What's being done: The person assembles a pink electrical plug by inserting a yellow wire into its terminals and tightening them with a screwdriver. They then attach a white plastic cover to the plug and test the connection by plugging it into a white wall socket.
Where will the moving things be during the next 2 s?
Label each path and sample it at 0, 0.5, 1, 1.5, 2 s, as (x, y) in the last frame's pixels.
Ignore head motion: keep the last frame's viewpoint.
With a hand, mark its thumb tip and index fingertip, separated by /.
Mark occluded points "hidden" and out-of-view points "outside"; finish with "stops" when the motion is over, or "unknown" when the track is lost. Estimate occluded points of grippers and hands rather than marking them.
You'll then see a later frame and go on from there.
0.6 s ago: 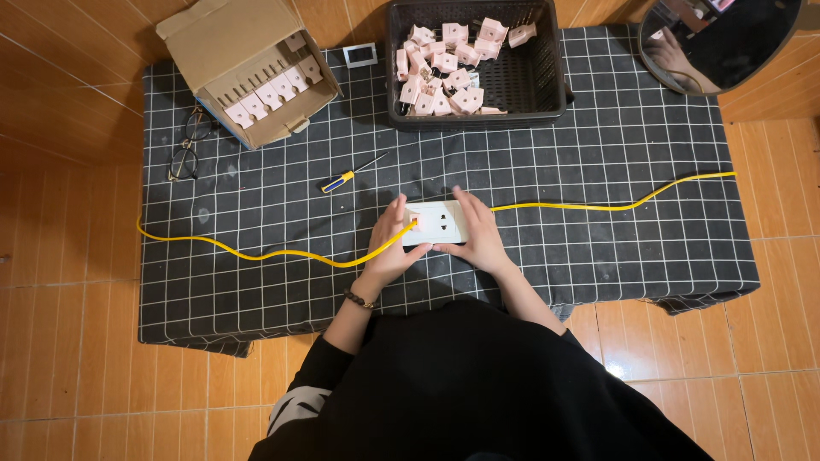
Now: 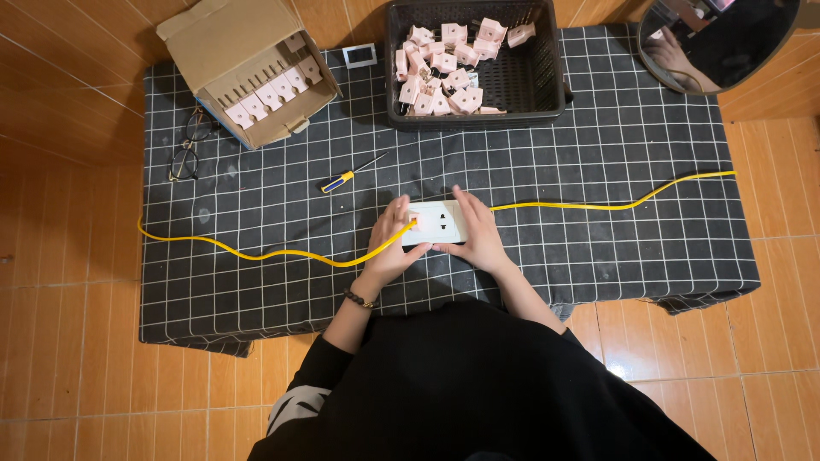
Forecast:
left hand: (430, 244)/(409, 196) (429, 243)/(404, 194) (429, 244)/(407, 195) (430, 246)/(415, 200) (433, 227)/(437, 207)
right hand: (432, 250)/(454, 187) (433, 249)/(462, 184) (432, 250)/(448, 192) (432, 251)/(444, 197) (434, 253)/(443, 200)

